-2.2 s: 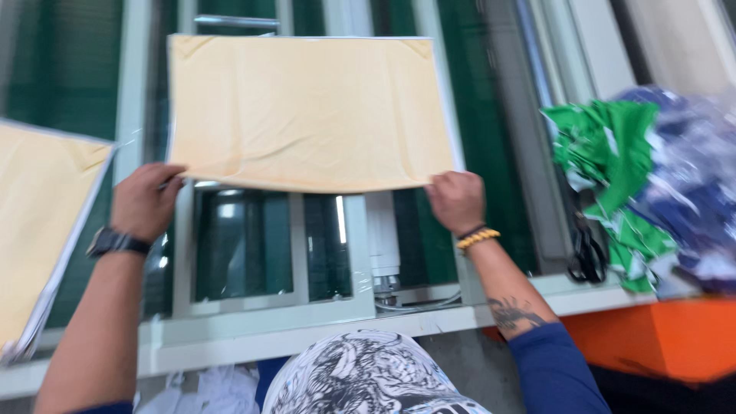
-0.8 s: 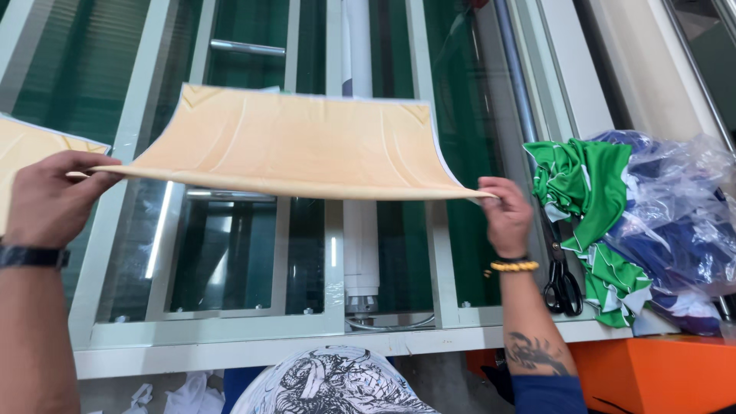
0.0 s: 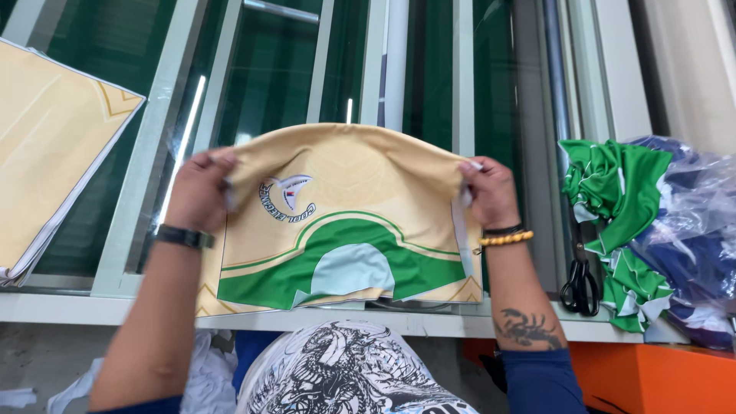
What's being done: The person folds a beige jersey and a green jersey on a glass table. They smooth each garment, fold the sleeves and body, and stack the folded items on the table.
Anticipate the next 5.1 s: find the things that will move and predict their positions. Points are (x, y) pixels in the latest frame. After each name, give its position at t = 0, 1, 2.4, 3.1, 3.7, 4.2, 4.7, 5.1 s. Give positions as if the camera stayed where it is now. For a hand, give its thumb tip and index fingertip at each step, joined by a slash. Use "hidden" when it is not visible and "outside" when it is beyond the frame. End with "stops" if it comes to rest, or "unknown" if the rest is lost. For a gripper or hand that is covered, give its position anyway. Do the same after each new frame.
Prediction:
beige jersey panels: (343, 213) (344, 195) (386, 169) (345, 83) (346, 139) (344, 158) (339, 163) (335, 139)
left hand: (231, 157)/(233, 156) (342, 212)/(355, 214) (210, 152)/(199, 119) (255, 122)/(255, 117) (267, 217)/(272, 208) (276, 139)/(269, 137) (315, 96)/(311, 91) (320, 95)/(316, 85)
right hand: (464, 165)/(463, 165) (355, 222)/(362, 208) (566, 161)/(571, 148) (448, 139)/(455, 129) (403, 234)/(401, 222) (394, 215)/(402, 201) (360, 118)/(364, 114) (356, 100)/(358, 97)

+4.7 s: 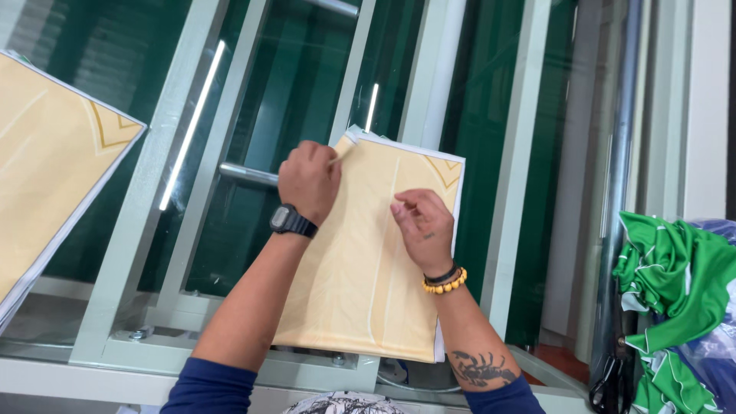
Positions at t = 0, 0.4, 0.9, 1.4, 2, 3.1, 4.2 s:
beige jersey panels: (366, 247) (361, 220) (366, 234) (392, 238) stops
green jersey sleeve with white lettering: (704, 287) (704, 287) (704, 287) (704, 287) (691, 268) outside (547, 298)
left hand: (338, 163)/(334, 159) (344, 166)/(340, 156) (331, 143)/(323, 138) (326, 207)/(319, 187) (376, 301)/(366, 284) (501, 350)/(499, 333) (511, 289)/(524, 277)
right hand: (394, 204)/(398, 196) (388, 170)/(391, 165) (391, 176)/(393, 172) (531, 311)/(544, 305) (671, 296)/(695, 299) outside (563, 360)/(582, 339)

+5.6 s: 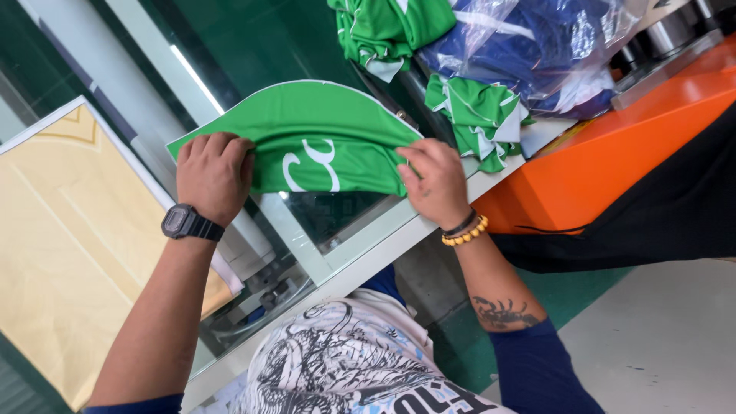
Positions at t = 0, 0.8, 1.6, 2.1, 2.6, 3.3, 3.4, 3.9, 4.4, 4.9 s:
green jersey sleeve with white lettering: (311, 138) (311, 189) (313, 230) (323, 253) (318, 261) (324, 267) (327, 268) (331, 271) (335, 279) (330, 277)
left hand: (250, 156)/(249, 147) (258, 243)/(256, 225) (261, 301)/(253, 286) (259, 363)/(266, 352) (274, 361)/(271, 330) (276, 403)/(284, 389) (273, 399)/(284, 384) (273, 399)/(284, 383) (273, 398)/(280, 385) (277, 386)/(282, 371)
right hand: (401, 166)/(399, 148) (397, 217)/(395, 195) (382, 279)/(383, 258) (399, 326)/(398, 331) (389, 333)/(375, 311) (344, 327)/(347, 316) (342, 330)/(349, 316) (349, 321)/(358, 305) (375, 324)/(373, 315) (376, 318)/(374, 311)

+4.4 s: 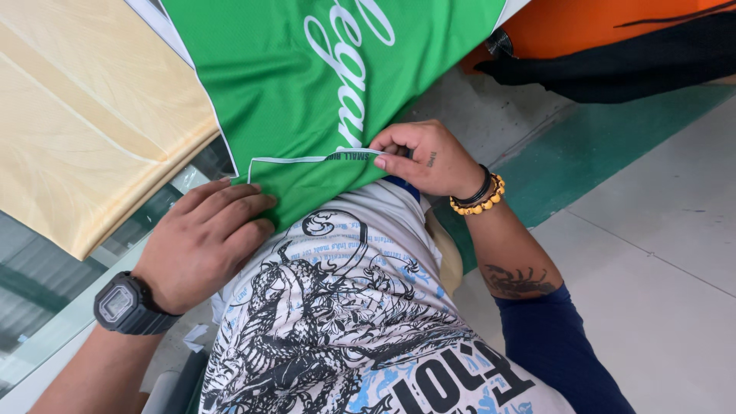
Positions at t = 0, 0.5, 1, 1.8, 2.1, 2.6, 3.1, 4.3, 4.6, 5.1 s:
green jersey sleeve with white lettering: (322, 92) (315, 93) (316, 92) (323, 57) (331, 11) outside outside outside outside hidden
left hand: (258, 239)/(264, 225) (261, 230)/(266, 214) (276, 213)/(277, 193) (304, 210)/(294, 166) (338, 175)/(327, 151) outside outside unknown
right hand: (378, 160)/(374, 151) (378, 152)/(376, 146) (376, 151)/(375, 146) (378, 131)/(377, 129) (398, 148)/(403, 131) outside outside unknown

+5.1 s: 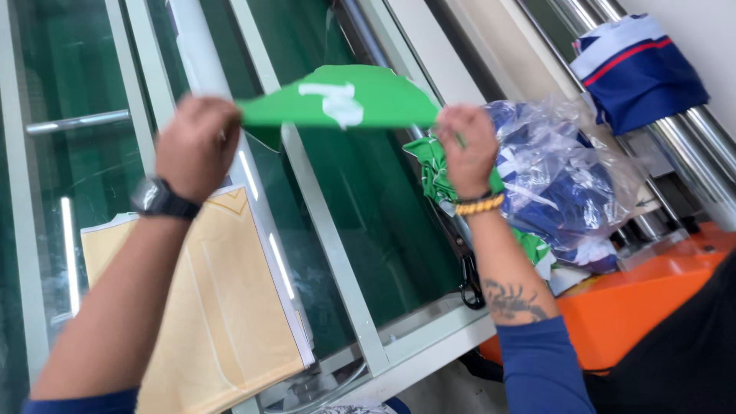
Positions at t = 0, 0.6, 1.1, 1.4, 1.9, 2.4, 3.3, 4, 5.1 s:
green jersey sleeve with white lettering: (339, 101) (326, 183) (307, 15) (297, 68) (306, 139) (296, 132) (314, 103) (314, 150) (314, 150)
green jersey sleeve with white lettering: (481, 162) (481, 162) (481, 162) (481, 162) (481, 162) (481, 162) (481, 162) (483, 142) (386, 274)
left hand: (233, 123)/(236, 118) (228, 192)/(229, 185) outside (232, 117)/(238, 121) (238, 200)/(242, 194) (215, 107)/(213, 104) (273, 119)/(256, 83) (372, 329)/(370, 305) (362, 311)/(344, 282)
right hand: (439, 129)/(442, 119) (429, 179)/(428, 174) outside (372, 108)/(372, 99) (398, 185)/(396, 178) (359, 98)/(361, 94) (374, 147)/(385, 114) (515, 163)/(515, 149) (420, 300)/(439, 272)

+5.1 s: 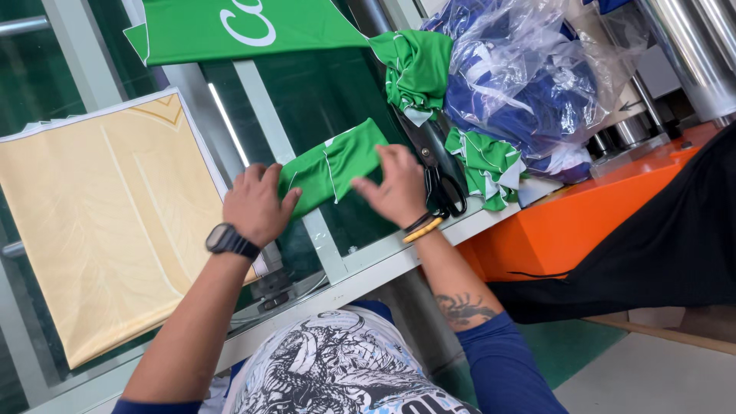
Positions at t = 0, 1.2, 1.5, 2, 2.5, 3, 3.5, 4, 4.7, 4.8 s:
green jersey sleeve with white lettering: (331, 167) (323, 165) (325, 180) (328, 191) (317, 158) (318, 161) (312, 149) stops
left hand: (297, 190)/(277, 164) (306, 184)/(305, 180) (334, 260)/(328, 248) (288, 161)/(281, 161) (274, 144)/(262, 129) (254, 80)/(236, 51) (247, 99)/(243, 98) (248, 99)/(242, 95) (255, 93)/(244, 92) (255, 92)/(244, 90)
right hand: (358, 178)/(377, 149) (348, 168)/(342, 157) (385, 237)/(390, 220) (362, 156)/(359, 143) (360, 115)/(354, 95) (337, 53)/(333, 31) (345, 73)/(338, 66) (343, 75)/(340, 69) (310, 74)/(321, 74) (308, 71)/(315, 65)

